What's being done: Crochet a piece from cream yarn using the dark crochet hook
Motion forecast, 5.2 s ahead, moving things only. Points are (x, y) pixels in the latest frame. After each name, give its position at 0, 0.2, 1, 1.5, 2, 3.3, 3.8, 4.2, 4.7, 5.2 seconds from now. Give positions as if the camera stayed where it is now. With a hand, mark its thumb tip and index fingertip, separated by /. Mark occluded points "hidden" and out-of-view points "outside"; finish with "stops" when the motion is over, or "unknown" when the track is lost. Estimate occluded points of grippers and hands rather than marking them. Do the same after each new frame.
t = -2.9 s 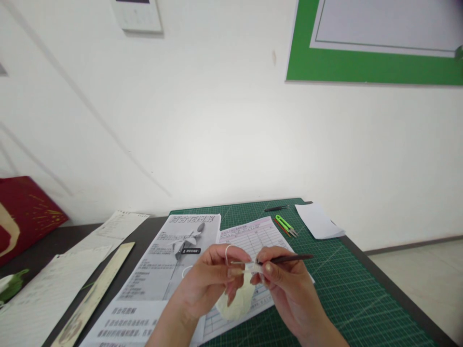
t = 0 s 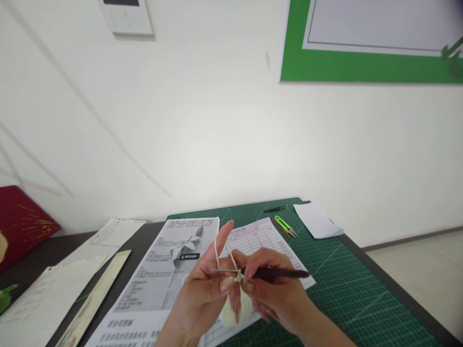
dark crochet hook: (265, 272) (264, 276) (259, 279) (258, 270) (257, 258) (254, 272) (266, 273) (273, 276) (280, 279) (280, 280)
cream yarn crochet piece: (239, 278) (238, 278) (235, 279) (231, 274) (231, 267) (232, 291) (232, 300) (232, 302) (229, 300) (228, 299)
left hand: (229, 282)/(230, 228) (230, 279)/(230, 227) (232, 281)/(228, 227) (226, 279)/(217, 225) (221, 270)/(206, 224) (219, 288)/(222, 222) (219, 297)/(220, 229) (220, 297)/(223, 229) stops
right hand: (243, 290)/(248, 282) (240, 297)/(248, 286) (240, 294)/(242, 280) (259, 278)/(251, 262) (261, 263)/(264, 257) (264, 265)/(255, 267) (279, 264)/(271, 270) (289, 270)/(278, 275) (290, 277)/(281, 279) (291, 278)/(281, 280)

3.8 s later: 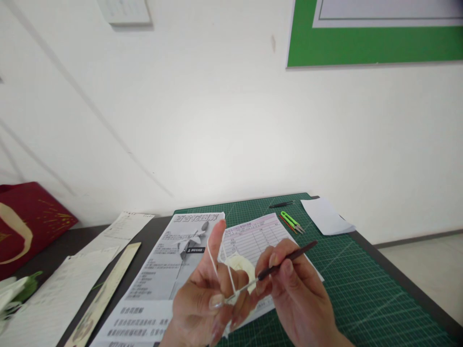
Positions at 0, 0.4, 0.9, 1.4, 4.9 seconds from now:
dark crochet hook: (271, 271) (278, 274) (285, 279) (285, 279) hidden
cream yarn crochet piece: (233, 299) (233, 300) (231, 298) (230, 297) (235, 281)
left hand: (220, 294)/(222, 225) (221, 295)/(225, 225) (219, 299)/(221, 224) (221, 298)/(222, 224) (223, 278)/(213, 213)
right hand: (284, 262)/(275, 268) (295, 270)/(283, 274) (296, 277)/(286, 278) (297, 278)/(286, 279) unknown

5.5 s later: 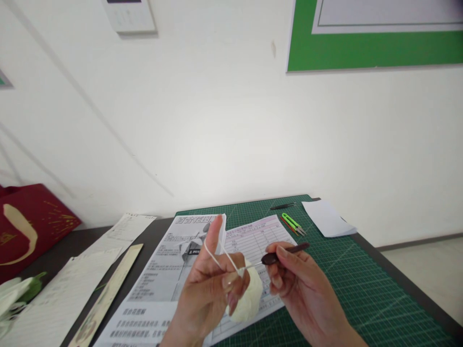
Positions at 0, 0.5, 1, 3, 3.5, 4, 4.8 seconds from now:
dark crochet hook: (273, 257) (279, 262) (281, 266) hidden hidden hidden (273, 261)
cream yarn crochet piece: (240, 273) (240, 281) (239, 286) (245, 268) (236, 287) (230, 282) (243, 276)
left hand: (228, 274)/(217, 218) (229, 276)/(223, 219) (230, 283)/(228, 220) (233, 267)/(197, 219) (223, 286)/(226, 215) (219, 281)/(217, 211) (234, 274)/(215, 213)
right hand: (278, 248)/(270, 251) (283, 251)/(276, 255) (285, 257)/(279, 260) unknown

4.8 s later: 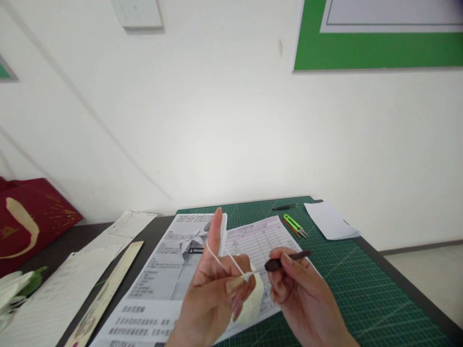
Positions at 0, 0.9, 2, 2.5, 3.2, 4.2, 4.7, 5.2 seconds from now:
dark crochet hook: (278, 263) (267, 287) (293, 284) (301, 289) (279, 256) (287, 273) (288, 270) (294, 273)
cream yarn crochet piece: (247, 277) (246, 271) (236, 281) (236, 285) (252, 270) (241, 273) (237, 278) (236, 282)
left hand: (237, 275)/(218, 212) (244, 271)/(234, 215) (226, 281)/(236, 217) (227, 281)/(239, 221) (249, 271)/(227, 220) (237, 277)/(249, 224) (230, 280)/(249, 227) (229, 280)/(249, 228)
right hand: (282, 256)/(273, 256) (270, 307)/(264, 294) (296, 292)/(285, 292) (299, 294)/(291, 302) (279, 252)/(272, 248) (289, 281)/(285, 274) (294, 273)/(289, 271) (298, 276)/(293, 280)

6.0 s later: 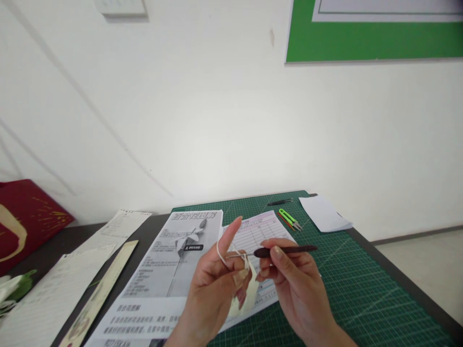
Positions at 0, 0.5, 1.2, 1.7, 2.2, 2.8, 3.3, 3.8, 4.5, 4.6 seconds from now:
dark crochet hook: (273, 252) (259, 279) (266, 274) (275, 274) (279, 276) (292, 279) (298, 309) (257, 306) (272, 296) (274, 294)
cream yarn crochet piece: (246, 265) (241, 260) (237, 297) (239, 305) (239, 307) (239, 303) (240, 292) (242, 270) (240, 275) (239, 276)
left hand: (245, 266)/(237, 221) (238, 265)/(236, 221) (224, 303)/(255, 240) (227, 308)/(261, 245) (225, 311)/(260, 249) (228, 310)/(259, 250) (232, 296)/(255, 239) (235, 271)/(224, 222) (230, 277)/(224, 228) (229, 277)/(225, 230)
right hand: (273, 250)/(266, 246) (262, 290)/(251, 277) (280, 271)/(271, 274) (290, 265)/(279, 276) (297, 268)/(284, 279) (302, 278)/(289, 286) (301, 328)/(284, 318) (250, 308)/(234, 324) unknown

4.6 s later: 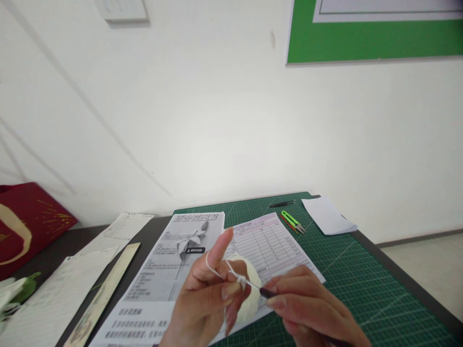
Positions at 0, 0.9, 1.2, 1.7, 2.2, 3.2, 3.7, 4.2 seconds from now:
dark crochet hook: (279, 302) (279, 258) (283, 255) (282, 281) (282, 269) (282, 264) (276, 254) (286, 255)
cream yarn crochet piece: (242, 281) (248, 274) (248, 270) (244, 265) (239, 273) (240, 292) (250, 268) (251, 267)
left hand: (231, 282)/(227, 234) (244, 281)/(241, 239) (248, 266)/(242, 237) (240, 266)/(247, 229) (233, 276)/(249, 234) (237, 295)/(243, 267) (255, 279)/(255, 251) (257, 273)/(255, 237)
right hand: (279, 324)/(270, 310) (282, 251)/(272, 250) (280, 250)/(273, 246) (273, 281)/(266, 275) (285, 273)/(282, 263) (289, 252)/(282, 256) (279, 245)/(270, 245) (280, 253)/(273, 250)

